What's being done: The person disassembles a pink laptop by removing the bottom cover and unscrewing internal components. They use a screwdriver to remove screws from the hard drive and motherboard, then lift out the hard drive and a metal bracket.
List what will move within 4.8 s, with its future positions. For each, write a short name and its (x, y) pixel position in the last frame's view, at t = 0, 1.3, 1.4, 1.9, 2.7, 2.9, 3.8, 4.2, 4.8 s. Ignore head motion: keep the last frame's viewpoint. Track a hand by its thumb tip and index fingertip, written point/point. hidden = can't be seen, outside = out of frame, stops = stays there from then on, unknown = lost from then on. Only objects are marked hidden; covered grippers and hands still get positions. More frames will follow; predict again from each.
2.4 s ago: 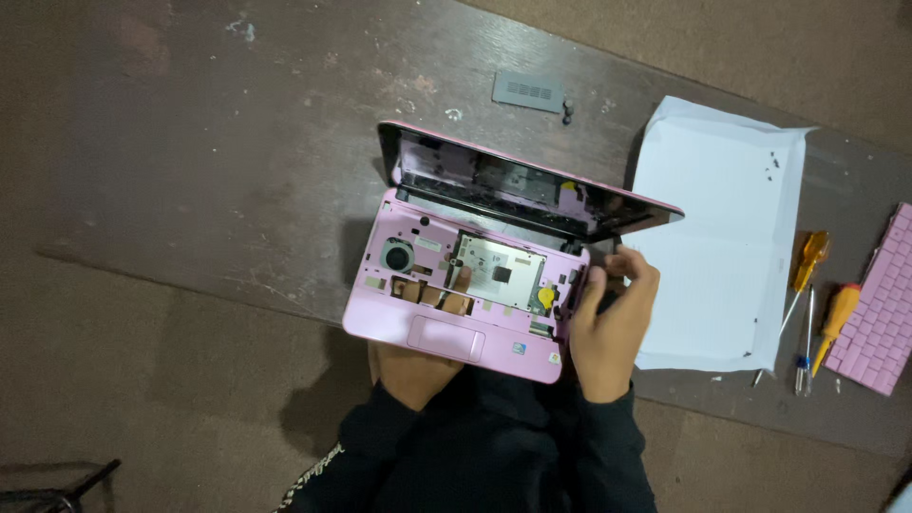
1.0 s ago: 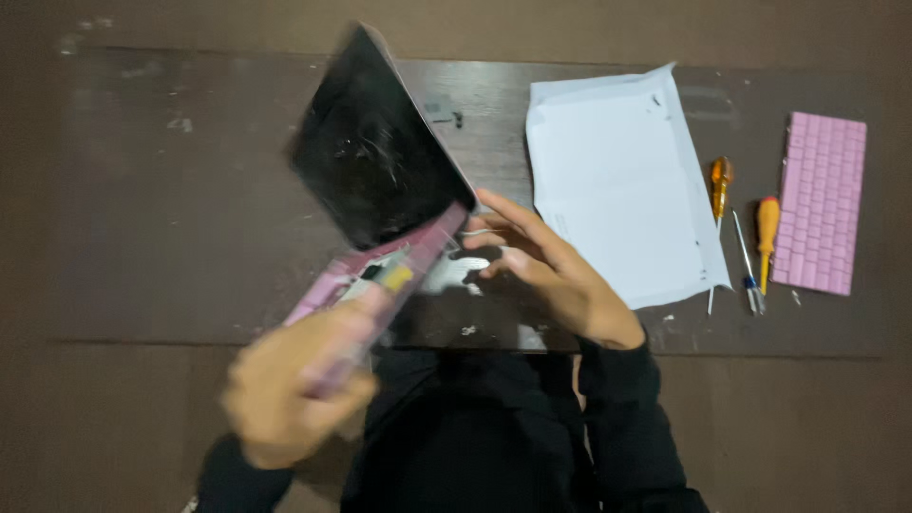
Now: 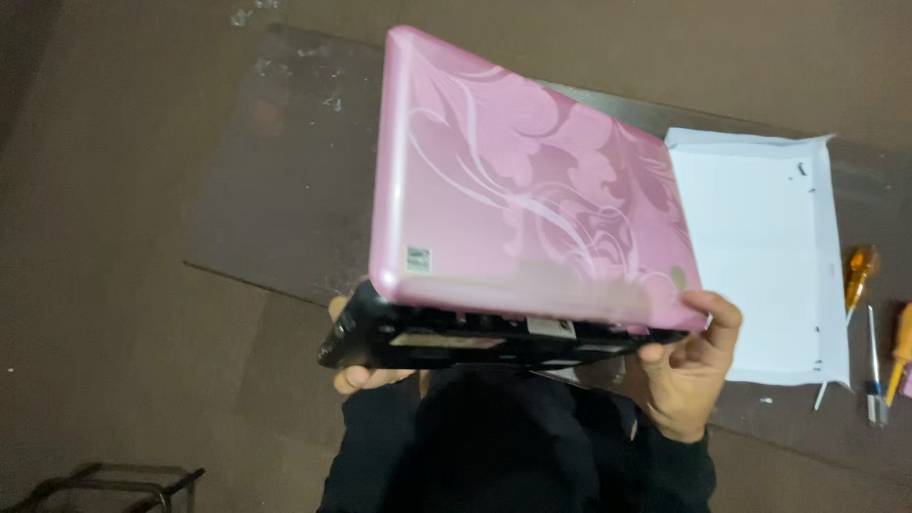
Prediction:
pink laptop: (520, 214) (500, 209) (498, 209) (489, 212) (503, 206) (505, 207) (494, 207) (486, 221) (488, 262)
left hand: (361, 358)/(346, 319) (390, 321)/(345, 275) (382, 321)/(340, 273) (378, 300)/(347, 296) (423, 292)/(390, 284) (427, 298)/(387, 272) (409, 290)/(388, 271) (369, 309)/(397, 302) (374, 315)/(386, 311)
right hand: (651, 352)/(689, 304) (602, 335)/(654, 265) (600, 337)/(653, 264) (572, 303)/(629, 255) (551, 285)/(624, 233) (554, 288)/(613, 246) (574, 302)/(648, 242) (629, 284)/(608, 238) (649, 293)/(591, 269)

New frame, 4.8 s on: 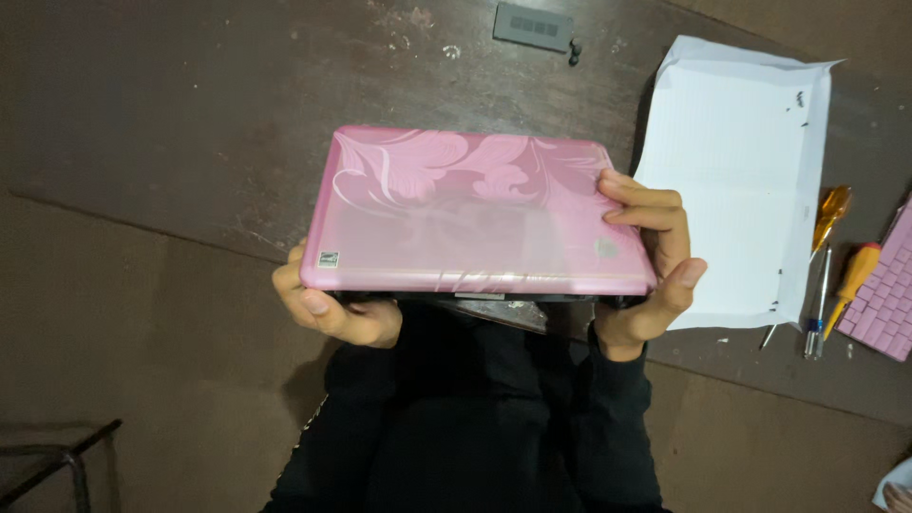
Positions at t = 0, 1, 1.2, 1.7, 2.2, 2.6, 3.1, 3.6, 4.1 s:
left hand: (317, 291)/(333, 278) (377, 262)/(353, 243) (376, 261)/(353, 243) (424, 279)/(331, 244) (425, 281)/(344, 258) (428, 282)/(341, 254) (432, 281)/(350, 257) (438, 287)/(322, 243) (413, 270)/(312, 246)
right hand: (701, 270)/(610, 228) (551, 254)/(624, 235) (556, 254)/(639, 235) (561, 270)/(662, 255) (557, 276)/(659, 261) (559, 277)/(654, 260) (455, 311)/(488, 302) (603, 337)/(600, 357) (812, 305)/(834, 302)

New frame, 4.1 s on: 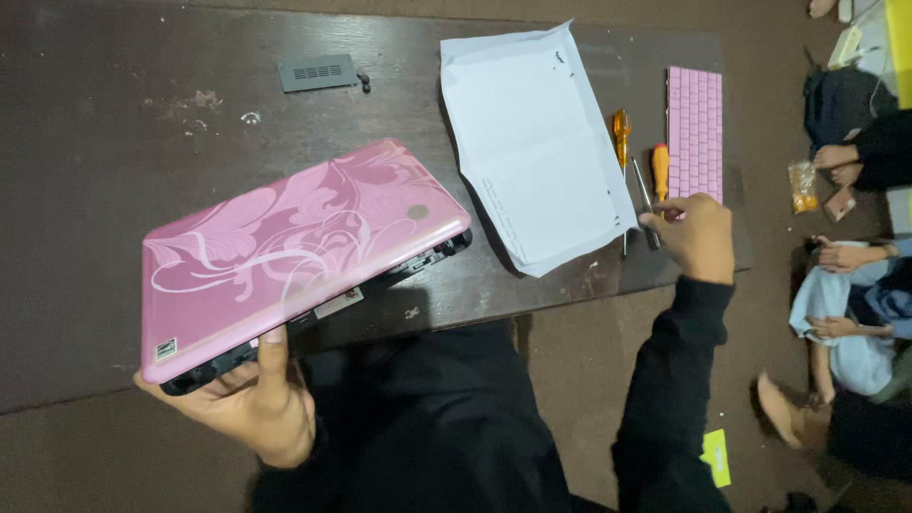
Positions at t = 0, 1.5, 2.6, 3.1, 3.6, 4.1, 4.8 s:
pink laptop: (302, 259) (252, 259) (262, 252) (267, 248) (284, 252) (311, 254) (273, 246)
screwdriver with clear and blue handle: (648, 211) (346, 339) (299, 368) (364, 399) (542, 315) (478, 281) (402, 357)
left hand: (272, 330)/(151, 350) (258, 328)/(177, 338) (267, 327)/(179, 345) (269, 328)/(186, 344) (271, 344)/(184, 349) (248, 349)/(186, 359) (195, 316)/(106, 290)
right hand: (643, 217)/(657, 209) (370, 329)/(415, 313) (336, 333)/(364, 330) (405, 411)/(393, 383) (559, 269)/(557, 277) (440, 267)/(467, 250) (400, 341)/(390, 337)

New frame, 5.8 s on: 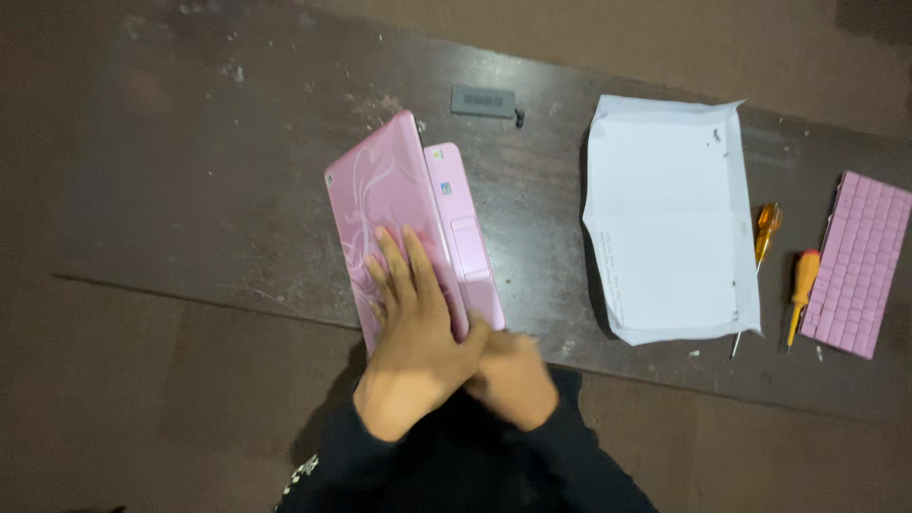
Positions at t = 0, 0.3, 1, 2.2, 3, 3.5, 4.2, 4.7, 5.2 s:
pink laptop: (410, 242) (409, 243) (385, 232) (394, 212) (387, 211) (395, 209) (398, 203) (363, 214) (370, 198)
screwdriver with clear and blue handle: (471, 316) (467, 300) hidden (503, 254) (492, 203) (401, 284) (545, 321) (676, 354) (870, 285)
pink palm rest cover with touchpad: (467, 242) (498, 233) (356, 282) (284, 279) (186, 304) (230, 311) (211, 300) (767, 282) outside
left hand: (481, 320)/(403, 236) (464, 330)/(398, 238) (262, 293)/(291, 187) (285, 247)/(289, 257) (310, 274)/(292, 263) (351, 347)/(343, 303) (344, 344)/(334, 316) (375, 345)/(330, 278) (358, 322)/(345, 263)
right hand: (458, 368)/(472, 360) (458, 279)/(466, 240) (451, 297)/(479, 265) (493, 259)/(505, 262) (466, 212)/(488, 206) (402, 332)/(383, 288) (398, 346)/(382, 303) (628, 352)/(673, 309) (838, 265)/(876, 282)

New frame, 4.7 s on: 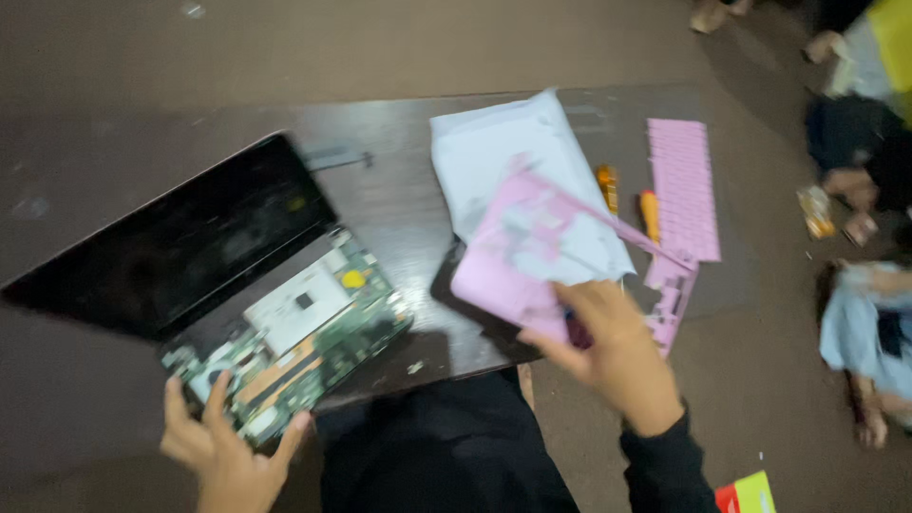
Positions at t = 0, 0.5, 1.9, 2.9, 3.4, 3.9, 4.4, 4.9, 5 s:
pink laptop: (242, 292) (252, 270) (255, 278) (248, 269) stops
screwdriver with clear and blue handle: (573, 322) (706, 203) (731, 252) (419, 266) (401, 254) stops
pink palm rest cover with touchpad: (570, 264) (742, 208) (695, 180) (624, 112) stops
yellow screwdriver with red cap: (650, 217) (650, 217) (650, 217) (650, 217) (576, 141) (616, 162) (343, 198) (352, 198) (351, 200)
left hand: (298, 422)/(223, 374) (277, 402)/(239, 349) (280, 409)/(233, 352) (222, 332)/(190, 310) (233, 327)/(202, 307) (248, 341)/(253, 298) (311, 266)/(299, 253) stops
right hand: (530, 337)/(553, 286) (677, 195)/(708, 200) (715, 242)/(722, 250) (399, 278)/(414, 264) (569, 139)/(575, 139) (620, 172)/(609, 154) (329, 207)/(335, 171) stops

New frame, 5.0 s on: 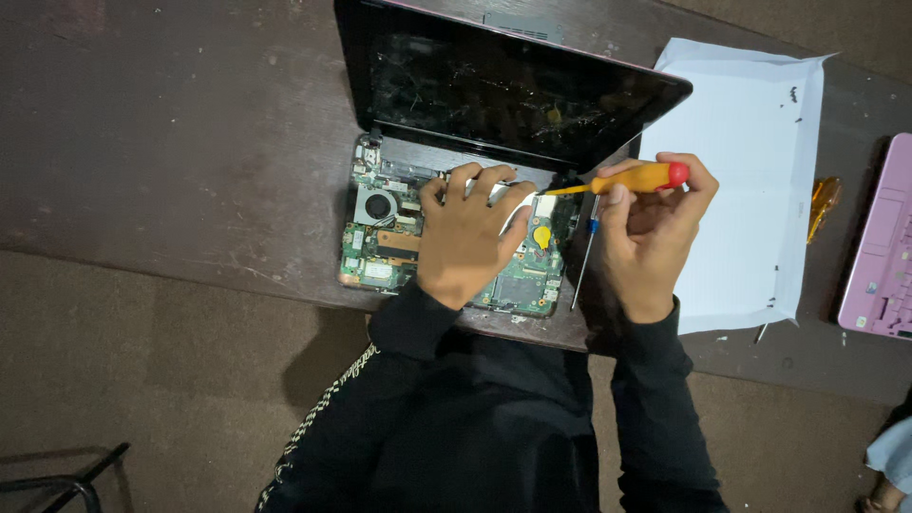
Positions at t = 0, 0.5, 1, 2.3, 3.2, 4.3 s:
yellow screwdriver with red cap: (627, 180) (589, 184) (576, 191) (557, 177) (565, 183) (548, 183)
left hand: (523, 209)/(526, 189) (541, 218)/(570, 168) (561, 193)/(589, 166) (559, 196)/(577, 180) (551, 194)/(575, 171) (550, 198)/(546, 189)
right hand: (618, 180)/(659, 158) (587, 198)/(613, 167) (589, 217)/(587, 185) (575, 203)/(584, 165) (581, 210)/(614, 165) (561, 205)/(589, 162)

